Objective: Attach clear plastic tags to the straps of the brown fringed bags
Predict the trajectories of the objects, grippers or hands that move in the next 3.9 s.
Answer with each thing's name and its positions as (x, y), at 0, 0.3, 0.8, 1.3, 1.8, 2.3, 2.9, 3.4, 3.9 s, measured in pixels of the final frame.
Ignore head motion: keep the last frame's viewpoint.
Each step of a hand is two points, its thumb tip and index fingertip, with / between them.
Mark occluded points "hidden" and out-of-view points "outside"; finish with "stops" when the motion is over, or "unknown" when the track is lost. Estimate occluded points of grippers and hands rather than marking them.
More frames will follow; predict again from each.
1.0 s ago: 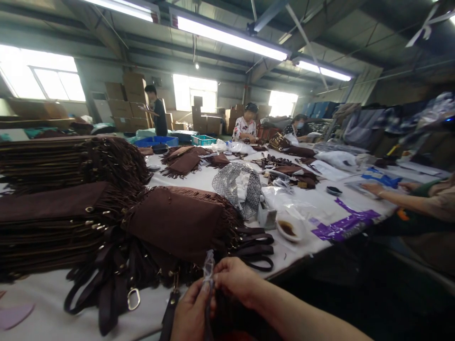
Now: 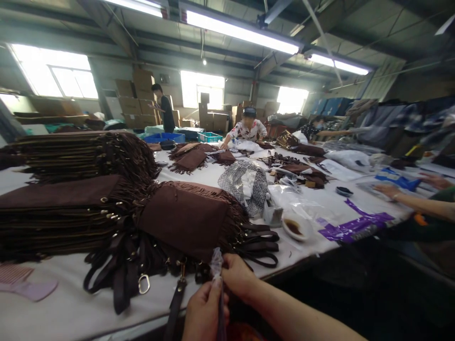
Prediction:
clear plastic tag: (217, 265) (216, 264) (222, 269) (220, 270) (219, 270) (209, 274) (210, 272) (214, 268) (212, 274)
dark brown bag strap with clasp: (221, 305) (219, 298) (233, 315) (238, 317) (240, 316) (229, 322) (222, 318) (230, 310) (229, 315)
left hand: (224, 279)/(225, 299) (219, 282)/(225, 282) (217, 281)/(222, 282) (219, 274)/(222, 280) (217, 278)/(222, 288) (215, 288)/(219, 298) (216, 289)/(220, 297) (218, 309)/(222, 286) (205, 299)/(209, 283)
right hand: (213, 272)/(215, 274) (218, 281)/(219, 282) (223, 277)/(225, 277) (220, 280)/(221, 272) (222, 275)/(220, 269) (219, 273)/(223, 257) (221, 294)/(216, 267) (223, 295)/(219, 263) (222, 289)/(221, 258)

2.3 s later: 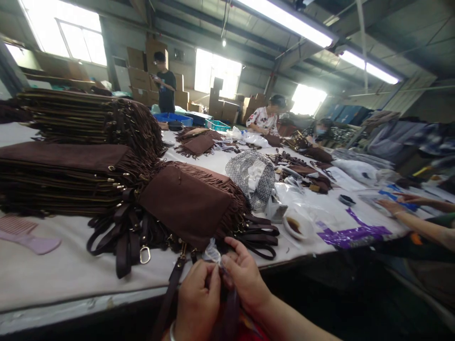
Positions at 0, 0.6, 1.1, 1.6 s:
dark brown bag strap with clasp: (229, 301) (224, 297) (230, 290) (230, 295)
left hand: (218, 269)/(221, 278) (219, 269)/(222, 278) (217, 287)/(223, 268) (208, 277)/(213, 263)
right hand: (223, 255)/(226, 242) (223, 275)/(223, 249) (224, 276)/(224, 246) (224, 271)/(225, 242)

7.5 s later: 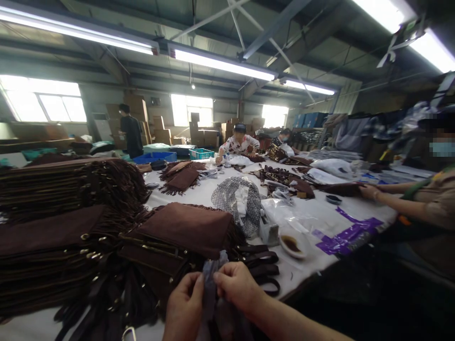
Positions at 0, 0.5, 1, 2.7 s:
clear plastic tag: (210, 282) (211, 265) (204, 281) (209, 290)
dark brown bag strap with clasp: (218, 313) (216, 296) (211, 304) (215, 316)
left hand: (207, 274)/(207, 278) (214, 261)/(215, 268) (202, 273)/(207, 273) unknown
right hand: (215, 275)/(218, 287) (220, 269)/(215, 274) (212, 280)/(208, 281) (210, 291)/(197, 281)

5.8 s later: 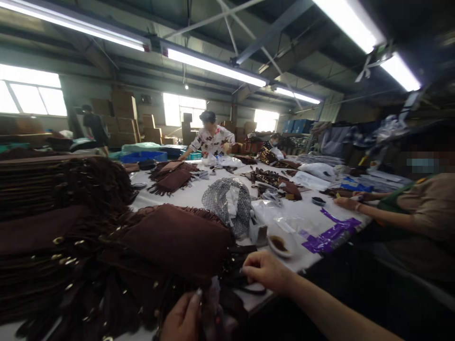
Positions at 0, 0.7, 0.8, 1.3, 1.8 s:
clear plastic tag: hidden (192, 311) (191, 310) (195, 303) (205, 313)
dark brown bag strap with clasp: hidden outside outside (205, 338) outside
right hand: (248, 269)/(245, 276) (199, 298)/(203, 306) (198, 297)/(202, 306) (202, 307)/(198, 310) (211, 317)/(207, 321)

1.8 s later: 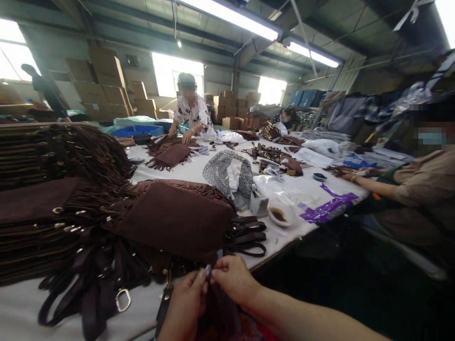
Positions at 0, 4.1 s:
dark brown bag strap with clasp: (220, 301) (197, 237)
left hand: (209, 268)/(208, 285) (187, 207)/(196, 218)

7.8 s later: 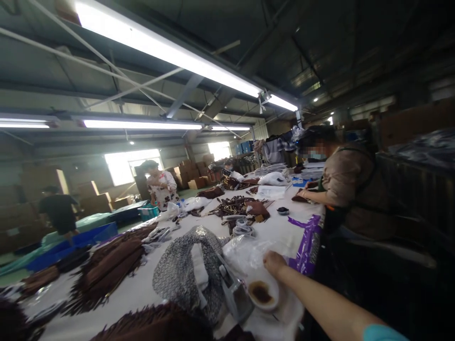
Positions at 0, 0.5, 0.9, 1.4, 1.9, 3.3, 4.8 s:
clear plastic tag: (260, 260) (249, 318) outside outside outside outside outside
right hand: (260, 256)/(263, 255) (249, 315)/(252, 321) outside outside outside outside outside

